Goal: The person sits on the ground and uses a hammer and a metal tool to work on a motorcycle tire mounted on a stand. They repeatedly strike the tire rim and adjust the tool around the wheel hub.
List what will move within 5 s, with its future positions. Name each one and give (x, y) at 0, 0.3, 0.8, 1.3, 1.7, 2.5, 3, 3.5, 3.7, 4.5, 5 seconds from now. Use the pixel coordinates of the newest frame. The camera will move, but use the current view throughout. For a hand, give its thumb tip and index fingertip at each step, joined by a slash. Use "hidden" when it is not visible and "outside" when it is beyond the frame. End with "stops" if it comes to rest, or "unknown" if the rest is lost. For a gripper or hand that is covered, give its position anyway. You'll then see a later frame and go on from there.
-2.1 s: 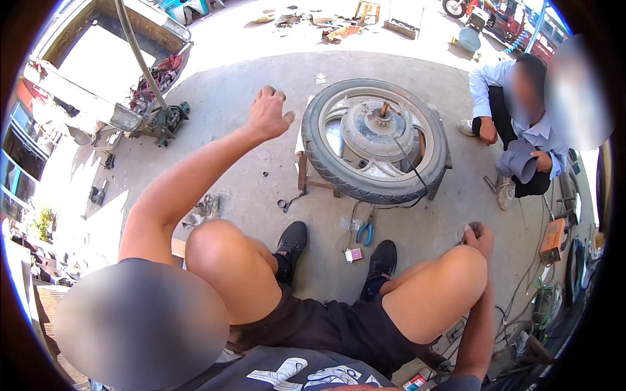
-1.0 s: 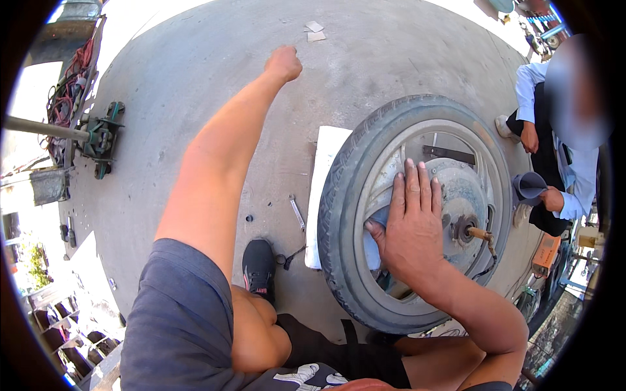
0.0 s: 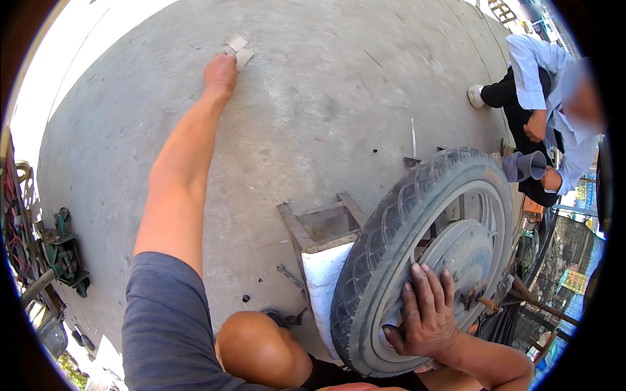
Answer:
screwdriver with cream handle: hidden hidden hidden hidden hidden hidden hidden (463, 331) (460, 322) (494, 343) hidden
left hand: (228, 63)/(231, 65) (240, 71)/(240, 63) (297, 116)/(301, 101) (391, 356)/(364, 345) outside outside outside (468, 383)/(459, 387) (466, 381)/(458, 384) outside outside
right hand: (387, 331)/(409, 288) (397, 333)/(416, 293) (442, 345)/(456, 312) (433, 360)/(450, 342) outside/(472, 390) (498, 362)/(502, 356) (508, 349)/(510, 341) (469, 325)/(467, 327) (458, 327)/(457, 326) (491, 347)/(494, 338) unknown

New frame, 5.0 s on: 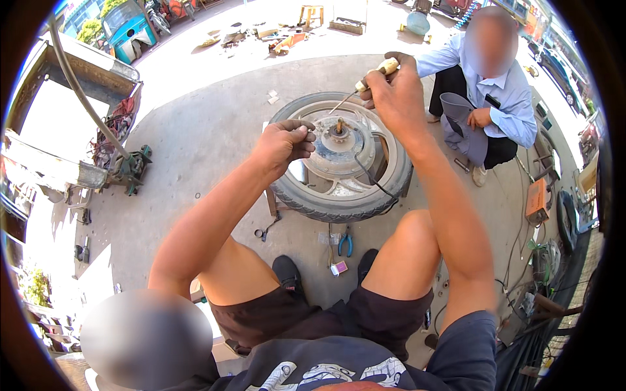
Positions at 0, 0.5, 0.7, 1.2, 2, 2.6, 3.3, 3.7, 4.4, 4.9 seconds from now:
screwdriver with cream handle: (370, 80) (314, 80) (313, 81) (317, 85) (311, 85) (290, 92) (291, 93) (291, 92) (287, 90) (292, 92)
small metal screw: (316, 124) (289, 106) (289, 106) (292, 108) (296, 108) hidden hidden hidden hidden hidden
left hand: (305, 127)/(312, 128) (284, 109)/(289, 107) (284, 108)/(290, 106) (285, 108)/(291, 107) (293, 112)/(296, 109) (290, 118)/(295, 114) (292, 119)/(297, 115) (294, 111)/(294, 108) (295, 112)/(294, 111) (281, 120)/(277, 107)
right hand: (374, 72)/(386, 63) (314, 74)/(328, 63) (315, 74)/(329, 64) (317, 78)/(330, 71) (309, 81)/(323, 72) (288, 95)/(292, 84) (290, 97)/(294, 87) (288, 96)/(295, 87) (290, 98)/(291, 92) (286, 96)/(296, 88)

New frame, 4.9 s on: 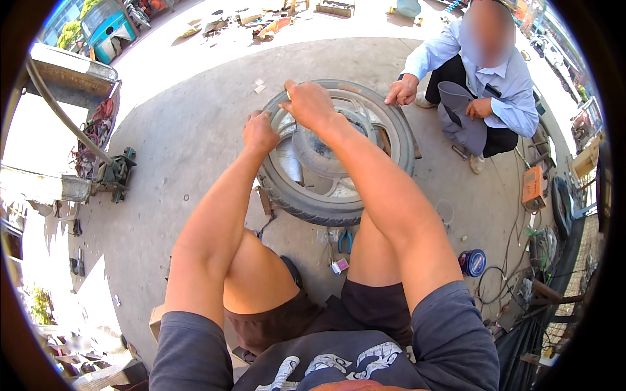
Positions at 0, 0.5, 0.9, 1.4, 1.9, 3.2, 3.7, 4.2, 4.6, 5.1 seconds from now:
left hand: (275, 131)/(270, 114) (268, 140)/(268, 124) (268, 141)/(267, 125) (270, 142)/(269, 126) (268, 141)/(269, 125) (297, 133)/(292, 129) (296, 135)/(291, 132) (286, 136)/(280, 125) (276, 140)/(273, 129) (266, 141)/(265, 130)
right hand: (282, 105)/(293, 94) (286, 106)/(293, 92) (285, 109)/(287, 92) (284, 110)/(290, 93) (285, 108)/(286, 88) (297, 121)/(299, 111) (298, 122)/(298, 109) (301, 110)/(307, 98) (293, 110)/(296, 97) (280, 112)/(287, 103)

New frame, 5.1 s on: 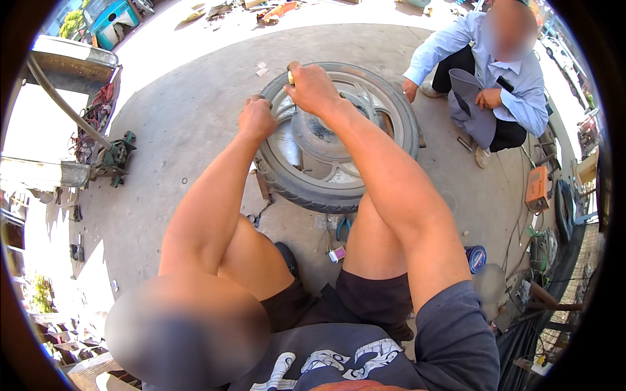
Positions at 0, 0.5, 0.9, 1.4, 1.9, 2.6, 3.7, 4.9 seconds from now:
left hand: (271, 119)/(270, 107) (270, 123)/(268, 110) (269, 124)/(268, 113) (269, 122)/(268, 112) (270, 123)/(268, 110) (270, 122)/(268, 109) (271, 123)/(267, 110) (279, 95)/(272, 90)
right hand: (286, 86)/(294, 76) (285, 87)/(289, 74) (284, 92)/(285, 75) (282, 87)/(283, 73) (284, 86)/(287, 77) (286, 84)/(281, 68) (283, 87)/(283, 70) (290, 85)/(298, 76)

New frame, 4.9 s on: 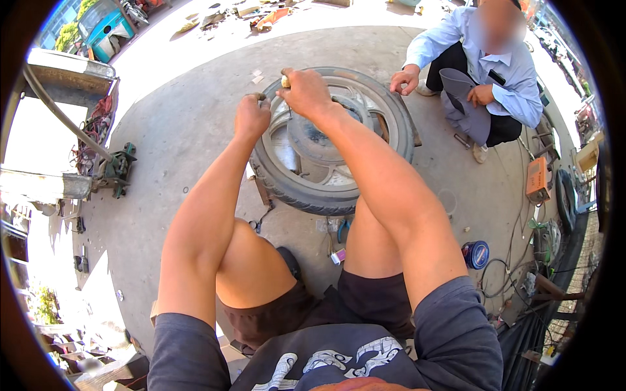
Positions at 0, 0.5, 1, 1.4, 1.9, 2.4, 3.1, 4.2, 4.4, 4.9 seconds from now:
screwdriver with cream handle: (285, 86) (285, 98) (280, 109) (277, 116) (284, 114) (289, 114) (286, 107) (284, 102) (285, 102) (291, 104)
left hand: (271, 101)/(265, 96) (287, 79)/(286, 79) (277, 87)/(284, 87) (280, 102)/(277, 96) (286, 104)/(284, 97) (289, 101)/(287, 94) (285, 92)/(284, 82) (282, 82)/(281, 77) (283, 83)/(284, 78) (290, 85)/(287, 79)
right hand: (280, 90)/(288, 82) (285, 90)/(291, 90) (321, 95)/(329, 93) (358, 135)/(366, 137) (370, 157)/(377, 154) (362, 142)/(370, 144) (346, 106)/(353, 104) (367, 103)/(373, 115) (369, 106)/(374, 117) (373, 112)/(378, 122)

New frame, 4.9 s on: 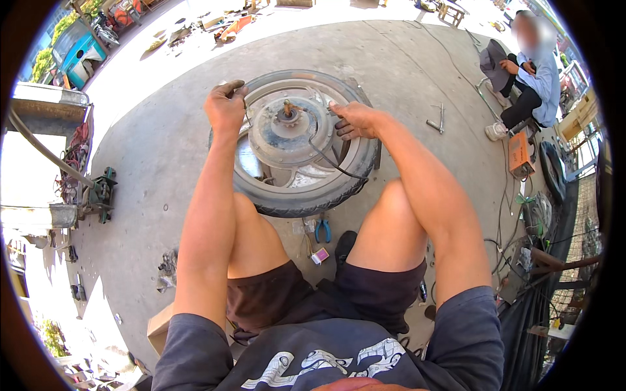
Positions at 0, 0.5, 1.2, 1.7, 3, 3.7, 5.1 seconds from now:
screwdriver with cream handle: (245, 106) (235, 99) (229, 95) (249, 97) (239, 102) stops
left hand: (241, 87)/(238, 81) (235, 83)/(234, 77) (231, 81)/(231, 75) (244, 84)/(245, 77) (238, 88)/(235, 81) (236, 90)/(230, 86) (228, 85)/(235, 94)
right hand: (330, 102)/(339, 111) (342, 89)/(348, 98) (335, 112)/(366, 96) (352, 111)/(378, 100) (345, 112)/(367, 103) (342, 114)/(364, 104) (339, 115)/(361, 106)

